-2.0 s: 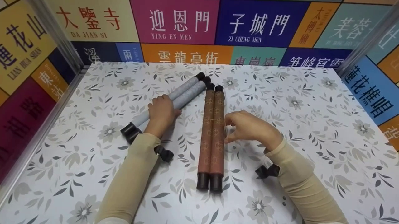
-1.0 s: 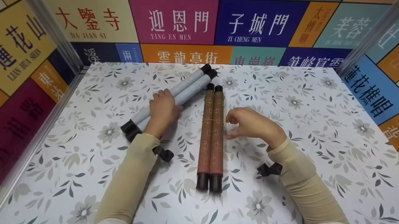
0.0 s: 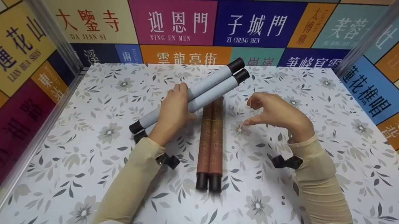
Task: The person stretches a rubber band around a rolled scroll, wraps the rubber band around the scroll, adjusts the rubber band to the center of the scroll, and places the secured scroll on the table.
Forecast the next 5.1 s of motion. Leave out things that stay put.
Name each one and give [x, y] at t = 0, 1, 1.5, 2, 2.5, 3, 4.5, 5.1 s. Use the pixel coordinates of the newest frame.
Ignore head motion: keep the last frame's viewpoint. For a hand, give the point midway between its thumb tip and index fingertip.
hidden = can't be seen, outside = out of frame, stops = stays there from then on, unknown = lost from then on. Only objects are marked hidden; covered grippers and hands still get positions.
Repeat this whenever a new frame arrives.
light blue rolled scroll: [193, 97] [197, 108] [201, 110] [201, 114] [203, 116] [204, 114] [204, 117] [204, 120]
yellow rubber band: [249, 111] [260, 103] [260, 103] [261, 100] [259, 101] [255, 96] [253, 100] [252, 114]
left hand: [194, 101] [202, 106] [209, 110] [215, 110] [218, 114] [218, 112] [216, 118] [216, 119]
right hand: [250, 112] [258, 104] [258, 104] [260, 101] [256, 101] [249, 96] [245, 95] [247, 104]

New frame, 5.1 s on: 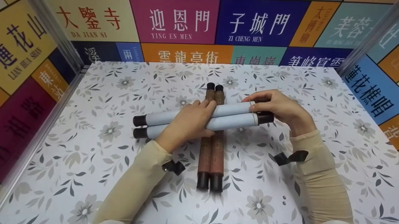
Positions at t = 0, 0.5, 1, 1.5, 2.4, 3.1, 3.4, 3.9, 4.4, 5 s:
light blue rolled scroll: [205, 119] [205, 119] [205, 117] [201, 111] [195, 110] [194, 112] [194, 111] [194, 110] [195, 109] [193, 113]
yellow rubber band: [254, 113] [256, 111] [254, 106] [245, 91] [231, 90] [227, 93] stops
left hand: [218, 118] [217, 116] [216, 115] [212, 109] [206, 106] [206, 107] [205, 106] [205, 106] [205, 104] [210, 100]
right hand: [249, 103] [252, 95] [260, 87] [256, 86] [249, 107] [234, 115] [232, 117] [229, 115] [235, 102] [230, 105]

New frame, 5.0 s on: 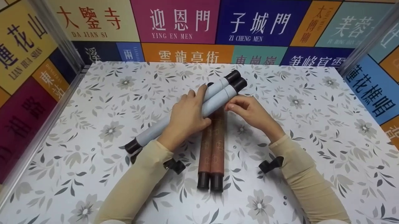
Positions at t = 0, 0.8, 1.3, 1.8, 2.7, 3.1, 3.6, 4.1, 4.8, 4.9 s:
light blue rolled scroll: [194, 113] [191, 119] [189, 118] [189, 119] [188, 119] [190, 123] [190, 126] [188, 127] stops
yellow rubber band: [225, 91] [222, 95] [224, 91] [222, 92] [223, 93] [228, 91] [231, 96] [235, 96] [236, 103] [236, 102]
left hand: [211, 100] [220, 96] [215, 93] [216, 93] [214, 94] [218, 99] [220, 101] [222, 103] [224, 108] [223, 107]
right hand: [231, 105] [230, 113] [240, 113] [236, 115] [247, 81] [259, 78] [245, 84] [253, 78] [249, 77] [247, 77]

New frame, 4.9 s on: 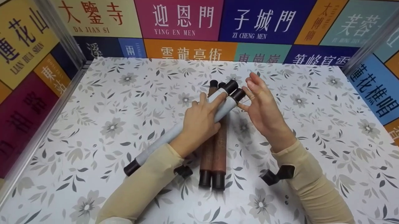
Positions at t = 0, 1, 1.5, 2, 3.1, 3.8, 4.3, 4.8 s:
light blue rolled scroll: [190, 127] [190, 128] [193, 130] [199, 128] [193, 124] [198, 126] stops
yellow rubber band: [239, 100] [246, 113] [257, 124] [254, 121] [234, 93] [239, 100] [239, 101] [236, 97]
left hand: [226, 105] [235, 120] [240, 130] [241, 127] [221, 101] [227, 107] [228, 108] [224, 105]
right hand: [251, 75] [244, 98] [247, 110] [253, 105] [245, 97] [250, 108] [247, 109] [245, 102]

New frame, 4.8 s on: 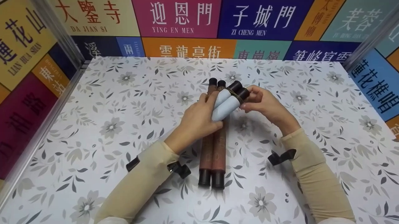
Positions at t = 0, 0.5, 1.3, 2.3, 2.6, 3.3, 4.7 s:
light blue rolled scroll: [196, 123] [192, 122] [201, 131] [200, 126] [197, 127] [193, 131] [213, 135]
yellow rubber band: [235, 95] [230, 93] [248, 111] [239, 98] [237, 100] [234, 102] [235, 82]
left hand: [223, 103] [219, 99] [234, 116] [227, 108] [225, 111] [225, 115] [227, 95]
right hand: [244, 100] [237, 108] [251, 95] [252, 86] [245, 92] [245, 101] [239, 85]

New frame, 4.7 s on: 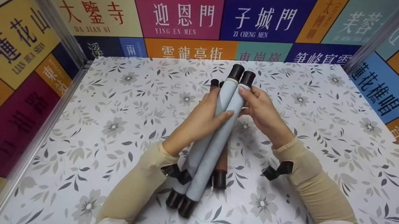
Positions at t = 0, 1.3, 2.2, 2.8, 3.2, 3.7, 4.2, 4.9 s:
light blue rolled scroll: [215, 136] [227, 141] [231, 140] [236, 137] stops
yellow rubber band: [238, 83] [232, 89] [236, 89] [240, 88] [240, 90] [240, 89] [241, 91] [243, 92]
left hand: [229, 96] [228, 94] [234, 100] [239, 104] [240, 109] [240, 107] [243, 110] [242, 107]
right hand: [241, 86] [238, 96] [244, 94] [250, 87] [249, 92] [248, 92] [244, 91] [251, 90]

